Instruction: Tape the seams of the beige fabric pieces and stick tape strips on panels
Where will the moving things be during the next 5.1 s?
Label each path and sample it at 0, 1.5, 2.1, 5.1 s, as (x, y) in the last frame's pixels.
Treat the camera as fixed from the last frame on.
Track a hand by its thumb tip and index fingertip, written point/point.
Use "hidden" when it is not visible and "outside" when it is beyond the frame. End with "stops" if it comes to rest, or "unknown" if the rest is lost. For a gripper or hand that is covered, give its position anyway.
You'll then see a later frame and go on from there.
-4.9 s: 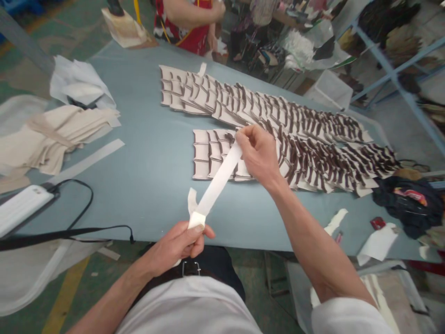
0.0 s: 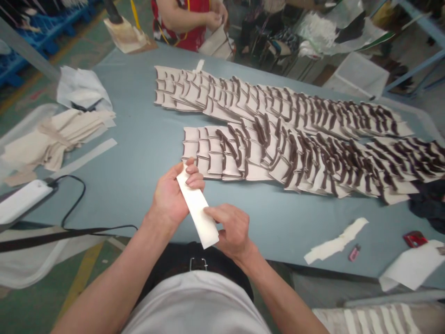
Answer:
bunch of white tape strips: (197, 206) (187, 193) (199, 191) hidden
white tape strip: hidden (200, 209) (233, 172) (321, 170)
left hand: (186, 167)/(191, 162) (191, 161)/(196, 161) (213, 186)/(219, 194) unknown
right hand: (209, 219)/(202, 214) (212, 212)/(211, 227) (251, 158)/(246, 162) (317, 181)/(316, 184)

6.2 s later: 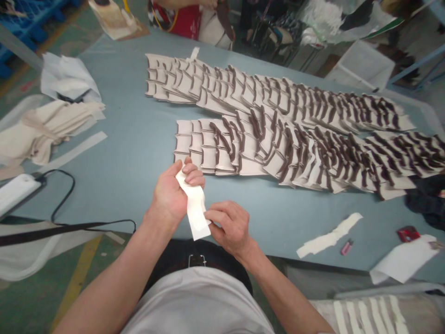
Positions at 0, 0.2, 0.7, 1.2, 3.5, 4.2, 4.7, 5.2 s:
bunch of white tape strips: (195, 204) (194, 202) (193, 195) (187, 187) (203, 187) (199, 201) (198, 192) (190, 201)
white tape strip: hidden hidden (198, 210) (206, 204) (312, 135) (299, 155) (300, 161) (300, 161)
left hand: (183, 163)/(186, 161) (182, 164)/(184, 162) (181, 164)/(183, 163) (185, 164)/(190, 166) (216, 180)/(210, 190) (210, 177)/(209, 186) (194, 169)/(198, 170) (179, 169)/(181, 167)
right hand: (208, 214)/(203, 218) (206, 217)/(203, 221) (197, 220)/(205, 218) (212, 201)/(209, 214) (306, 144)/(306, 144) (293, 171)/(294, 169) (263, 197)/(266, 191) (200, 214)/(196, 207)

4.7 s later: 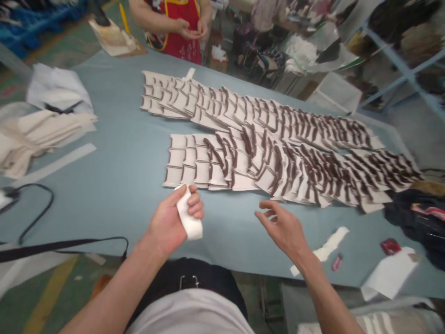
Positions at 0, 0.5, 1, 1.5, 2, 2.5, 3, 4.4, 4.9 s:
bunch of white tape strips: (188, 213) (180, 222) (177, 221) (179, 219) (179, 216) (179, 212) (175, 220) (170, 210) (174, 210)
white tape strip: hidden hidden hidden hidden hidden (201, 218) (198, 222) (177, 222) (186, 221)
left hand: (185, 189)/(190, 191) (170, 188)/(172, 188) (173, 187)/(174, 188) (175, 184)/(176, 184) (176, 182)/(180, 184) (190, 191)/(191, 201) (185, 194)/(190, 204) (182, 192)/(182, 204) (187, 196)/(188, 208)
right hand: (254, 214)/(256, 208) (190, 237)/(187, 231) (189, 249)/(182, 249) (198, 243)/(185, 245) (198, 243)/(193, 254) (228, 217)/(226, 225) (226, 215)/(224, 222) (186, 218)/(188, 225) (193, 213)/(199, 222)

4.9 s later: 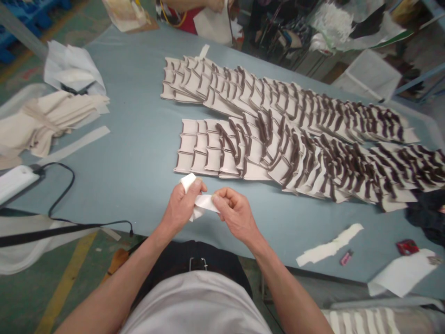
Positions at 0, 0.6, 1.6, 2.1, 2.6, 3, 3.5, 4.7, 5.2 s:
bunch of white tape strips: (191, 193) (202, 201) (200, 201) (199, 200) (202, 205) (198, 210) (195, 212) (222, 198) hidden
white tape strip: (207, 202) (238, 163) (326, 111) (308, 140) (283, 161) stops
white tape strip: hidden hidden hidden hidden hidden hidden (207, 221) (278, 133) (310, 98)
left hand: (204, 179)/(203, 192) (214, 196)/(214, 214) unknown
right hand: (210, 196)/(214, 206) (248, 158)/(241, 176) (319, 112)/(314, 116) (290, 155)/(287, 157) (272, 184)/(271, 186) (225, 213)/(218, 212) (212, 212)/(216, 223) (279, 121)/(282, 136) (313, 103)/(305, 109)

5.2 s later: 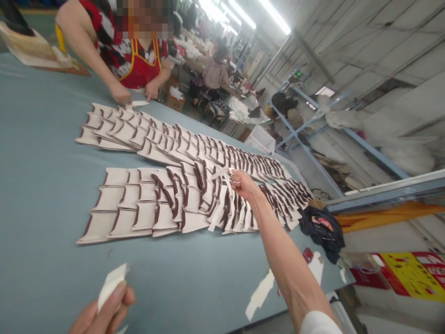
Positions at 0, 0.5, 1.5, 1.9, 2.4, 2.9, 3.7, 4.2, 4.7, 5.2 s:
bunch of white tape strips: hidden hidden (90, 332) (81, 322) (74, 305) (93, 290) (129, 278) (103, 296) (72, 318) (86, 314)
white tape strip: (221, 173) (210, 193) (204, 205) stops
white tape strip: hidden hidden hidden hidden (96, 327) (121, 301) (174, 228) (205, 173) (196, 196) (192, 208)
right hand: (230, 167)/(226, 170) (210, 204)/(208, 205) (163, 295)/(163, 294) outside (100, 329)/outside (133, 289)/(139, 325) (200, 185)/(205, 199) (215, 168)/(215, 172) (195, 203)/(193, 205) (176, 245)/(174, 259)

